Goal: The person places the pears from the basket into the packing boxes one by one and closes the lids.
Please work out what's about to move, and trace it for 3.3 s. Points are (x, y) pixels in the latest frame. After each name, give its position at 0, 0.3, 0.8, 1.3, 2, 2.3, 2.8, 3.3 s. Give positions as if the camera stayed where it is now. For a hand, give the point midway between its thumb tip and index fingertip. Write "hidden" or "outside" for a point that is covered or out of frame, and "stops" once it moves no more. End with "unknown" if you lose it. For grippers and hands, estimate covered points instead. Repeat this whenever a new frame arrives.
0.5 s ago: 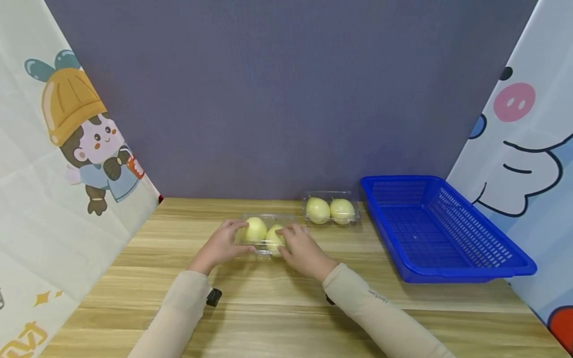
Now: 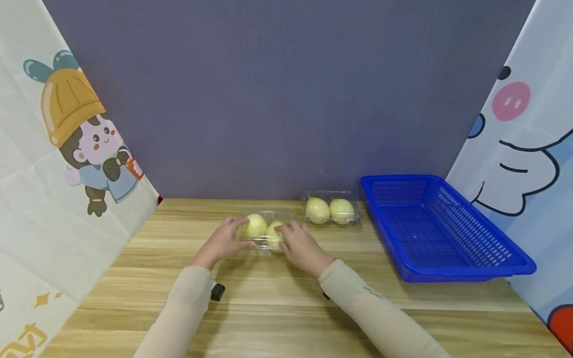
clear plastic box with two pears: (267, 231) (267, 226) (268, 222) (270, 217) (271, 212) stops
left hand: (253, 232) (253, 229) (254, 224) (256, 220) (258, 213) stops
right hand: (279, 237) (278, 233) (279, 227) (281, 223) (282, 215) (283, 213) stops

